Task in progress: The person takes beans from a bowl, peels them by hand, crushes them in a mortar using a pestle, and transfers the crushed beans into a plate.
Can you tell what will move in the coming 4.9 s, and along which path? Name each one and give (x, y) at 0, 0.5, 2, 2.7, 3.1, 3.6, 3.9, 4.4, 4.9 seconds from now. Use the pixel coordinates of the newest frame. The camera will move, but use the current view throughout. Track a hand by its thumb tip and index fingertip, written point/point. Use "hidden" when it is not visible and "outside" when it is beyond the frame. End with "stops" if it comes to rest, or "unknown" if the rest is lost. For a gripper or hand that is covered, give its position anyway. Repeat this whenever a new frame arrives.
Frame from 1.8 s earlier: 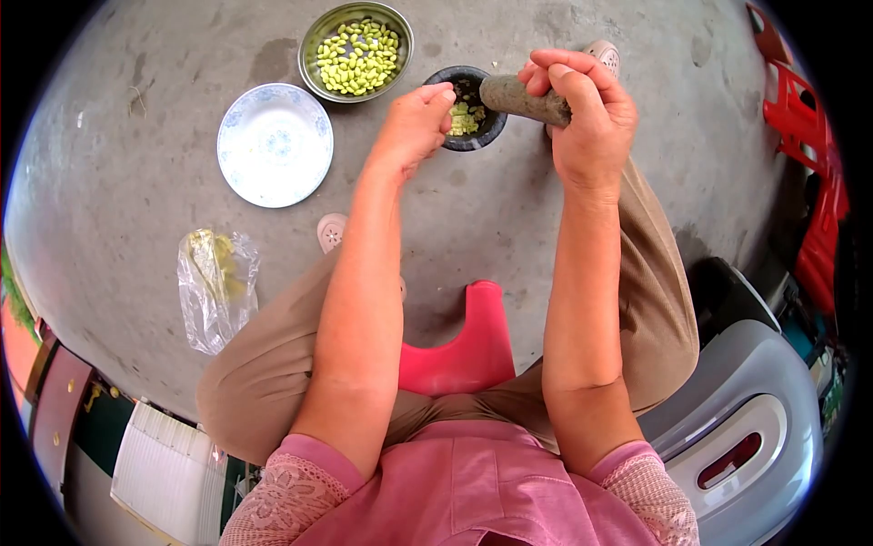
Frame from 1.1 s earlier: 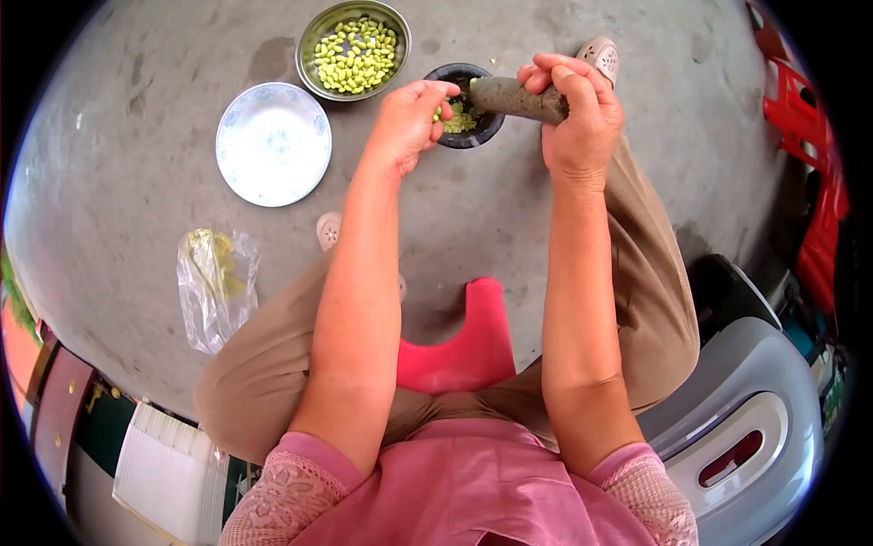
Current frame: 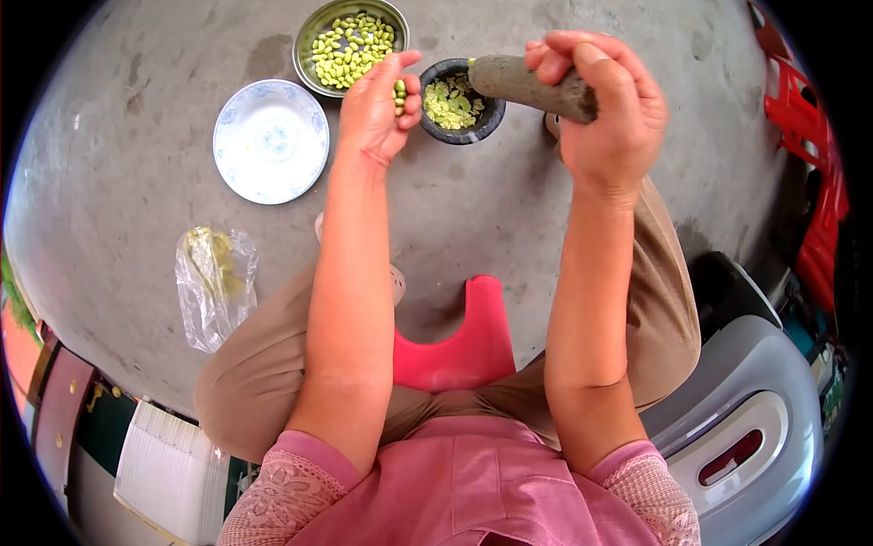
gray stone pestle: (532, 85) (510, 104) (465, 106) (462, 103) (510, 99) (460, 104) (505, 103) (452, 101) (452, 94)
handful of green beans: (400, 97) (417, 104) (386, 91) (400, 98) (420, 99) (392, 106) (412, 104) hidden hidden
left hand: (401, 60)/(422, 63) (421, 70)/(432, 71) (369, 59)/(400, 59) (399, 70)/(408, 59) (402, 48)/(441, 57) (371, 54)/(406, 59) (374, 39)/(426, 51) (341, 45)/(385, 44) (342, 48)/(381, 44)
right hand: (588, 56)/(556, 43) (544, 69)/(522, 66) (464, 78)/(452, 81) (469, 65)/(455, 70) (543, 60)/(521, 62) (460, 72)/(449, 81) (548, 59)/(522, 62) (452, 63)/(441, 73) (457, 51)/(445, 62)

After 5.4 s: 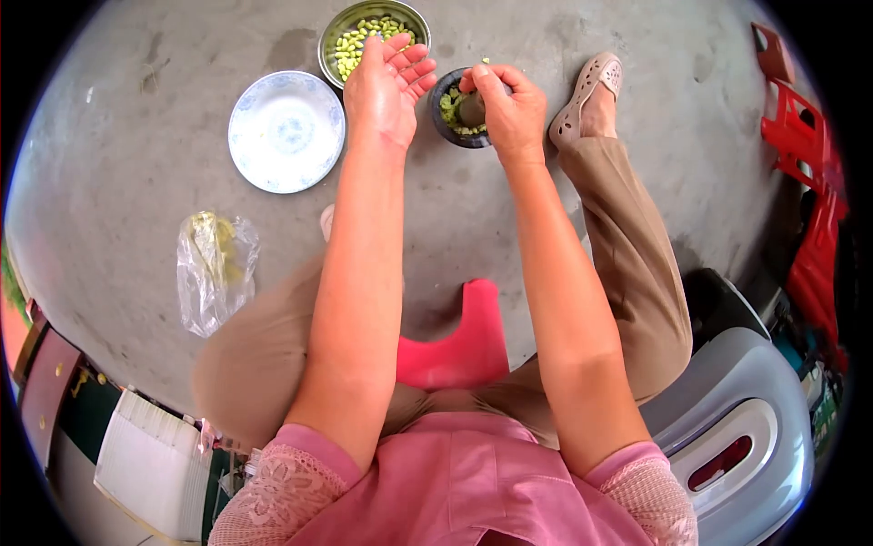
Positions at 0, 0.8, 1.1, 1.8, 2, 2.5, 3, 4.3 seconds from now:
gray stone pestle: (475, 106) (486, 129) (502, 114) (485, 117) (505, 112) (484, 117) (493, 110) (706, 162)
right hand: (478, 73)/(470, 82) (478, 134)/(501, 114) (509, 118)/(524, 100) (485, 118)/(501, 100) (510, 112)/(523, 95) (481, 122)/(497, 102) (494, 118)/(513, 98) (763, 205)/(746, 184)

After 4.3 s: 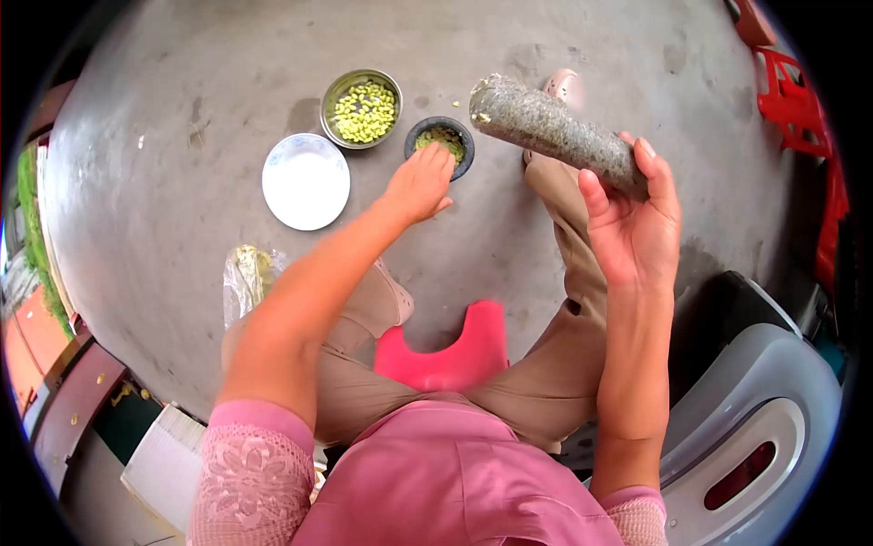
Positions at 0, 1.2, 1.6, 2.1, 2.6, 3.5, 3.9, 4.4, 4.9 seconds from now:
gray stone pestle: (562, 134) (555, 123) (525, 125) (481, 129) (480, 133) (481, 123) (501, 125) (494, 130) (500, 127)
clump of crushed green beans: (441, 142) hidden (294, 189) (298, 178) stops
left hand: (449, 197)/(453, 157) (461, 148)/(446, 155) (290, 163)/(298, 170) (282, 167)/(288, 174) (285, 174)/(289, 174) (374, 168)/(373, 155) (463, 188)/(456, 160) (453, 184)/(443, 164) (445, 191)/(438, 175)
right hand: (647, 148)/(623, 137) (647, 138)/(621, 113) (618, 133)/(590, 111) (571, 120)/(540, 104) (569, 122)/(541, 105) (581, 116)/(555, 100) (601, 120)/(579, 103) (593, 127)/(572, 108) (592, 124)/(573, 107)

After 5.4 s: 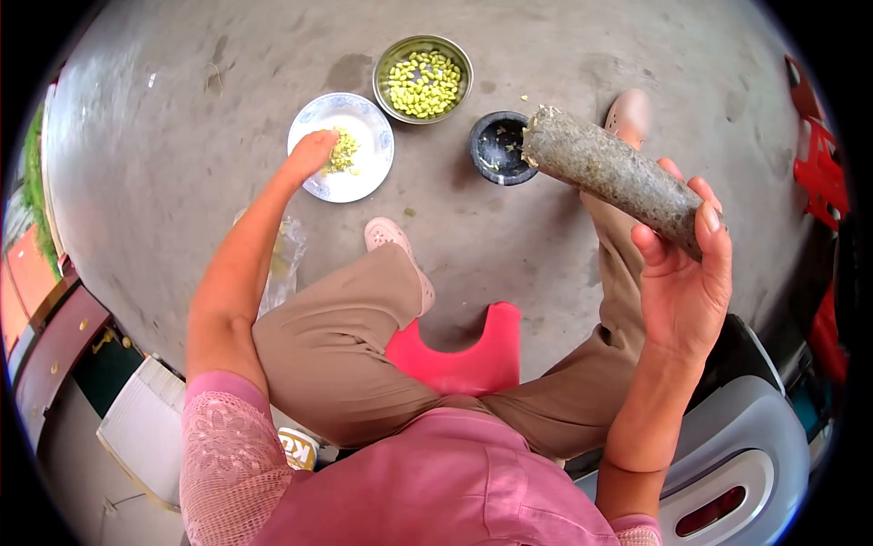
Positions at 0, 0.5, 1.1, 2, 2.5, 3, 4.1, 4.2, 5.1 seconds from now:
gray stone pestle: (617, 175) (611, 169) (628, 172) (670, 167) (656, 158) (633, 181) (508, 153) (515, 152) (522, 150)
handful of green beans: hidden hidden hidden (418, 93) (418, 86) (501, 176) (455, 159) (461, 161) (452, 150)
left hand: (337, 141)/(338, 139) (323, 139)/(318, 138) (441, 103)/(430, 79) (423, 72)/(428, 83) (424, 59)/(429, 72) (495, 146)/(511, 145) (449, 134)/(462, 130) (460, 137)/(471, 133) (442, 130)/(450, 121)
right hand: (713, 210)/(690, 178) (711, 207)/(684, 166) (715, 203)/(693, 165) (751, 211)/(732, 175) (743, 200)/(722, 164) (683, 190)/(680, 175) (504, 155)/(525, 145) (517, 153)/(536, 143) (528, 150)/(546, 140)

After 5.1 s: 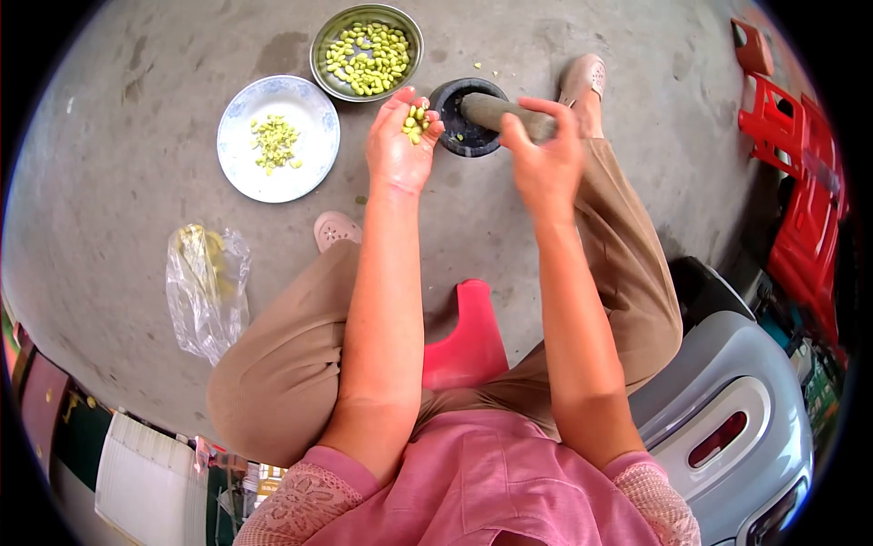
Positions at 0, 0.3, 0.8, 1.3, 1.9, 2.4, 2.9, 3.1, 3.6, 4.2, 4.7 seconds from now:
gray stone pestle: (506, 117) (517, 117) (510, 129) (528, 130) (501, 122) (490, 116) (532, 131) (535, 128) (528, 143) (539, 128) (506, 125)
handful of green beans: (416, 124) (426, 124) (415, 124) (450, 137) (409, 123) (421, 123) (435, 109) (419, 109) (416, 117) (437, 132) (437, 128)
left hand: (404, 103)/(412, 91) (422, 102)/(425, 93) (404, 95)/(421, 89) (454, 108)/(458, 108) (395, 93)/(412, 85) (411, 99)/(416, 85) (445, 109)/(441, 91) (426, 100)/(423, 84) (409, 94)/(418, 87) (435, 102)/(446, 107) (434, 106)/(438, 96)
right hand: (514, 117)/(531, 106) (521, 113)/(540, 105) (514, 127)/(531, 120) (536, 126)/(551, 119) (505, 121)/(522, 112) (486, 114)/(508, 103) (537, 134)/(552, 124) (538, 130)/(557, 118) (529, 144)/(545, 133) (547, 128)/(563, 117) (510, 125)/(528, 113)

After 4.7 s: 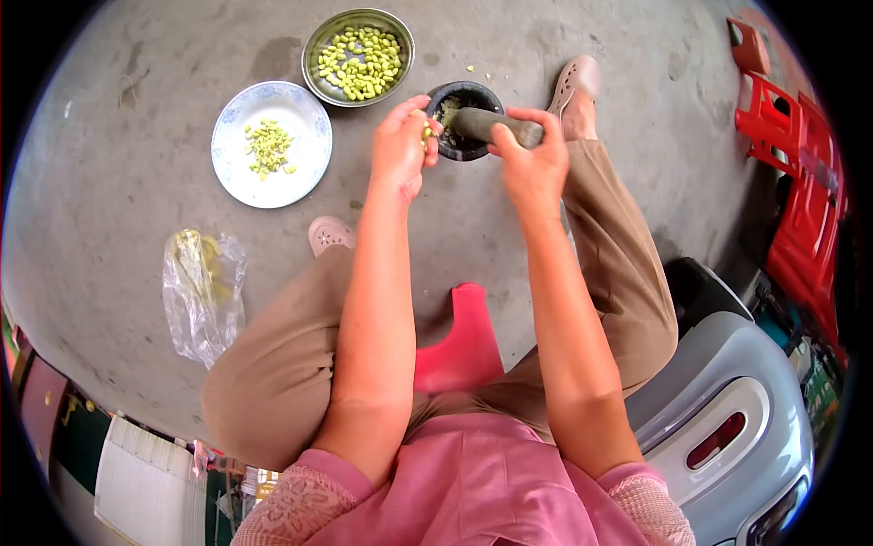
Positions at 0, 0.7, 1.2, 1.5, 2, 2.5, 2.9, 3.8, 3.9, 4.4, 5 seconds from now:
gray stone pestle: (496, 128) (490, 124) (481, 126) (531, 127) (519, 128) (485, 124) (478, 125) (494, 131) (514, 133) (512, 133) (501, 130)
handful of green beans: (427, 132) (418, 133) (410, 133) (417, 117) (436, 134) (404, 126) (403, 123) (408, 124) (411, 123) (422, 128) (418, 122)
left hand: (424, 110)/(428, 100) (416, 99)/(427, 102) (401, 101)/(413, 97) (412, 108)/(414, 93) (433, 116)/(434, 104) (395, 102)/(403, 93) (391, 96)/(405, 88) (412, 105)/(410, 88) (408, 103)/(408, 87) (424, 107)/(427, 84) (404, 91)/(427, 89)
right hand: (500, 128)/(519, 115) (492, 124)/(510, 110) (479, 125)/(497, 114) (539, 124)/(555, 113) (523, 129)/(539, 118) (487, 127)/(504, 115) (477, 127)/(493, 115) (491, 128)/(511, 114) (515, 133)/(534, 118) (514, 136)/(530, 121) (500, 130)/(516, 115)

